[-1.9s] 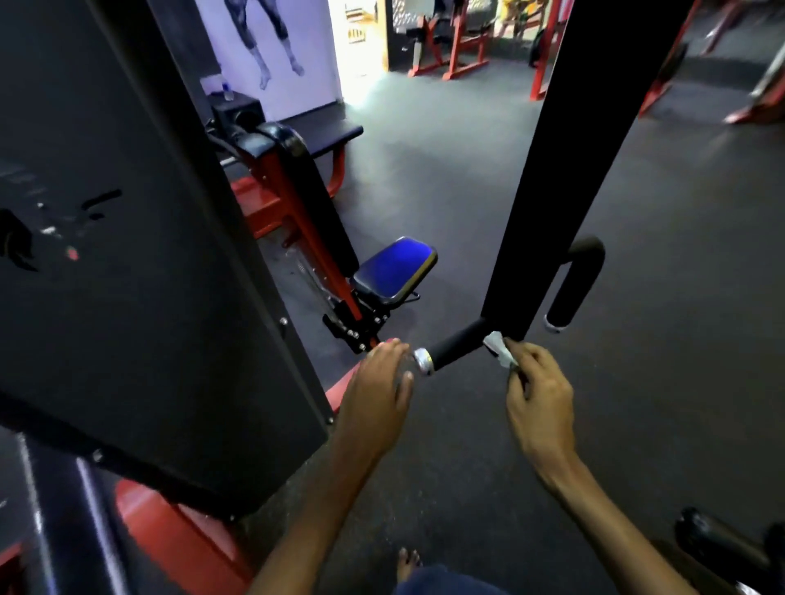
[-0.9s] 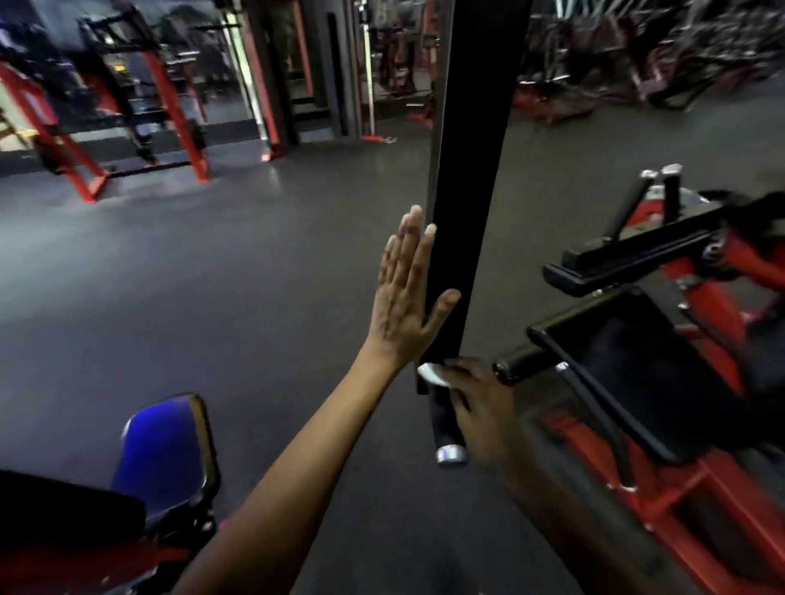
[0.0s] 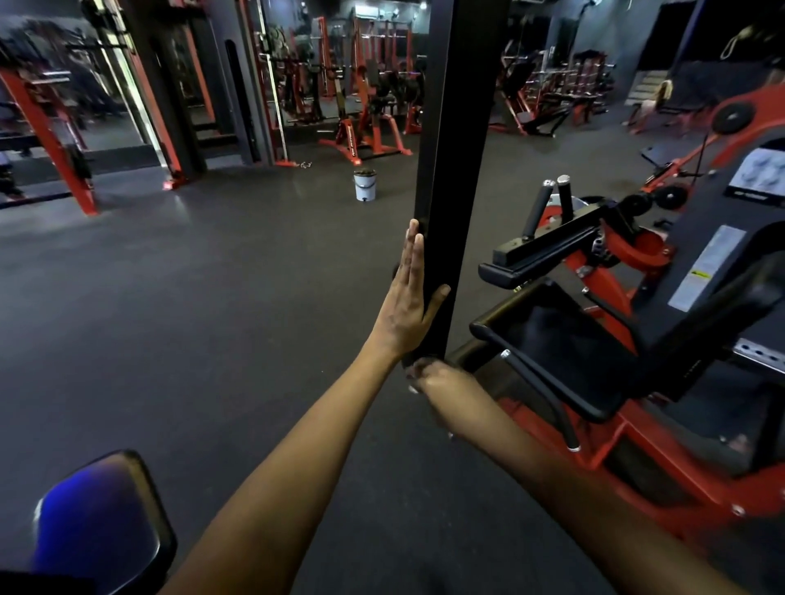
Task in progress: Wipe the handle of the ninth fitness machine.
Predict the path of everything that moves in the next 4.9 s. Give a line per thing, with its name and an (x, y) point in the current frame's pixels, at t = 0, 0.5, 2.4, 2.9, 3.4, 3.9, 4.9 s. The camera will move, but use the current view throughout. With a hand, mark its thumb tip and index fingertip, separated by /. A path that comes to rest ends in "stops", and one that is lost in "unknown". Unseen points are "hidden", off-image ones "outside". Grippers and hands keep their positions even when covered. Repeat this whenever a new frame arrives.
small white wipe: (415, 383) (428, 371) (437, 401) (441, 408) (444, 415) (450, 442) (441, 364)
right hand: (423, 391)/(410, 377) (443, 418)/(423, 392) (460, 432)/(431, 404) unknown

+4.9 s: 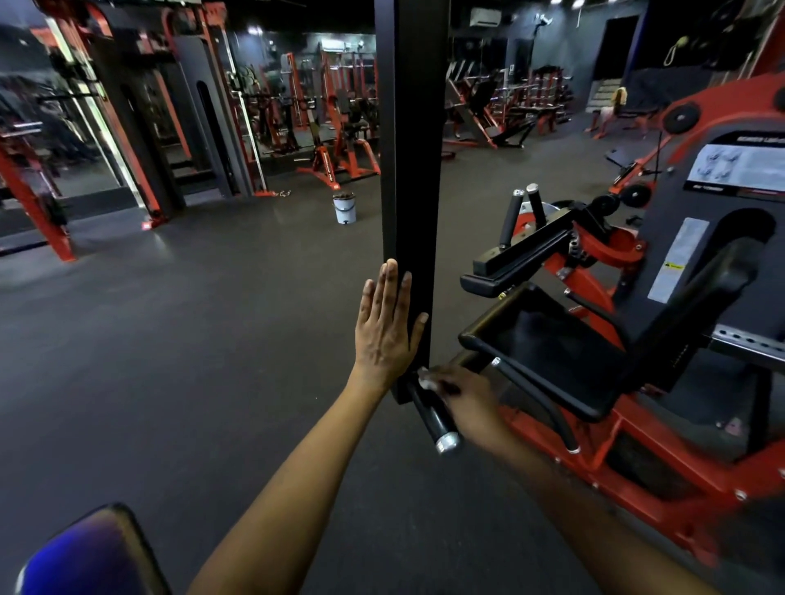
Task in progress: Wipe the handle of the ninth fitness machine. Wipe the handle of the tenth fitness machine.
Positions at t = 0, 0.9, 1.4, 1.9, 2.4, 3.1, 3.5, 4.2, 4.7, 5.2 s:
small white wipe: (427, 380) (439, 384) (491, 360) (538, 338) (557, 300) (421, 236) (329, 236) (158, 247) outside outside
left hand: (419, 306)/(397, 264) (421, 308)/(402, 268) (429, 312)/(400, 277) (495, 317)/(488, 304) (507, 316)/(494, 305) (402, 246)/(391, 245) (320, 239)/(308, 240) (160, 252)/(145, 255) outside outside
right hand: (434, 386)/(422, 384) (442, 390)/(432, 387) (454, 421)/(441, 421) (546, 336)/(538, 336) (564, 308)/(562, 304) (428, 239)/(428, 238) (336, 235)/(334, 236) (164, 245)/(162, 247) outside outside

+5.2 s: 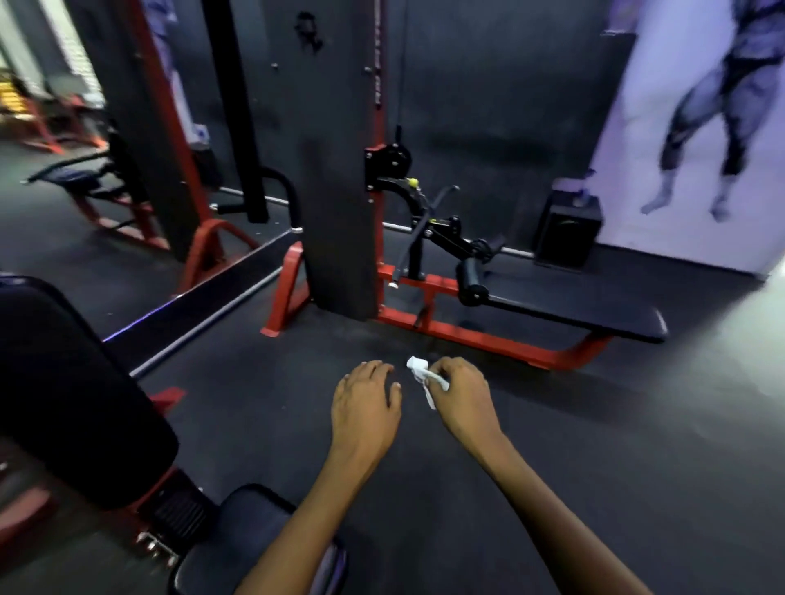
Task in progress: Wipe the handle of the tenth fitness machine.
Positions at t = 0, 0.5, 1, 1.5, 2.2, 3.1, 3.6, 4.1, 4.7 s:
small white wipe: (423, 374) (366, 270) (335, 209) (310, 194) (280, 175) hidden hidden (302, 208) (290, 186)
left hand: (393, 378)/(387, 359) (333, 281)/(324, 275) (275, 208)/(263, 194) (259, 127)/(239, 102) (250, 133)/(240, 108) stops
right hand: (431, 375)/(428, 377) (372, 271)/(370, 273) (340, 208)/(333, 205) (273, 169)/(260, 164) (290, 185)/(280, 177) (270, 173)/(259, 162) (261, 165)/(258, 160) (301, 208)/(298, 206) (297, 195)/(289, 184)

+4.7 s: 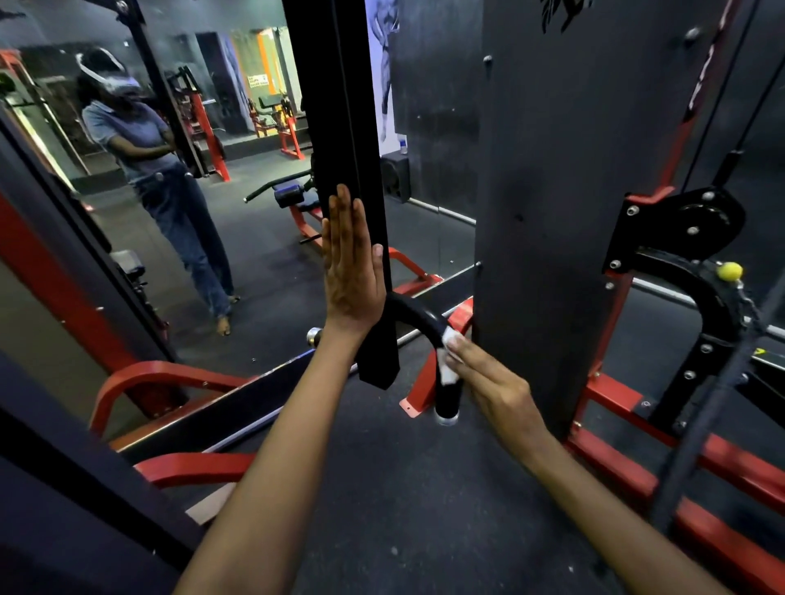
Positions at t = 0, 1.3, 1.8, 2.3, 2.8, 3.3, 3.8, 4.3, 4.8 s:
small white wipe: (449, 353) (468, 406) (470, 386) (425, 316) (427, 333) (428, 301) (453, 334) (453, 324) (461, 384)
left hand: (371, 237)/(346, 193) (394, 244)/(357, 205) (387, 248)/(352, 209) (377, 256)/(353, 212) (374, 258)/(351, 214) (373, 261)/(352, 217) (371, 267)/(350, 224) stops
right hand: (459, 377)/(448, 346) (488, 413)/(469, 402) (474, 388)/(460, 374) (436, 326)/(431, 333) (440, 360)/(421, 350) (433, 307)/(425, 308) (441, 355)/(429, 344) (460, 334)/(445, 331) (475, 392)/(457, 390)

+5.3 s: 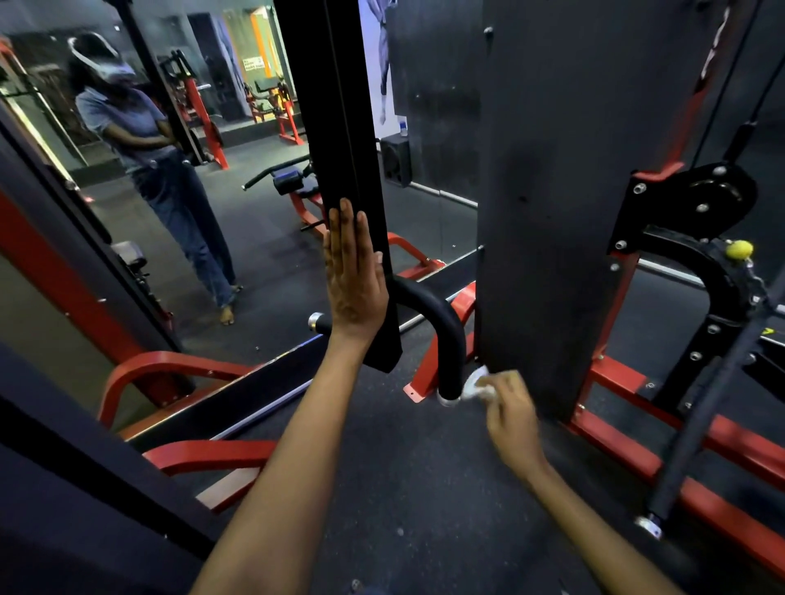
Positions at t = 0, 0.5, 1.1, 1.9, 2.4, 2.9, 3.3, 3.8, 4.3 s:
small white wipe: (476, 384) (470, 379) (431, 346) (467, 342) (474, 387) (446, 348) (394, 295) (394, 287) (437, 347)
right hand: (484, 386)/(470, 384) (471, 378)/(455, 373) (442, 344)/(426, 347) (465, 346)/(452, 336) (484, 384)/(470, 371) (454, 355)/(445, 347) (406, 302)/(392, 286) (417, 289)/(400, 275) (454, 352)/(447, 342)

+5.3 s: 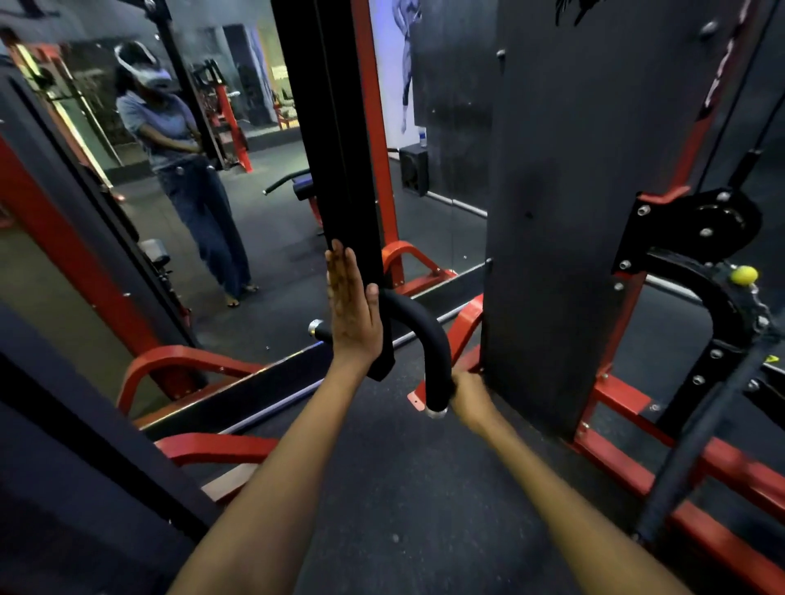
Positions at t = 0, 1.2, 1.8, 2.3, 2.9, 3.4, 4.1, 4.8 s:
small white wipe: hidden (308, 414) (281, 296) (337, 273) (390, 276) (358, 311) (349, 317) (360, 325)
left hand: (368, 278)/(338, 243) (246, 433)/(248, 411) (273, 311)/(277, 299) (311, 275)/(320, 268) (379, 279)/(392, 275) (388, 275)/(416, 281) (347, 272)/(392, 245) (352, 267)/(366, 226)
right hand: (452, 395)/(440, 397) (316, 421)/(302, 418) (290, 296)/(285, 294) (341, 273)/(344, 274) (390, 276)/(394, 280) (343, 314)/(355, 316) (333, 325)/(348, 315) (338, 331)/(352, 332)

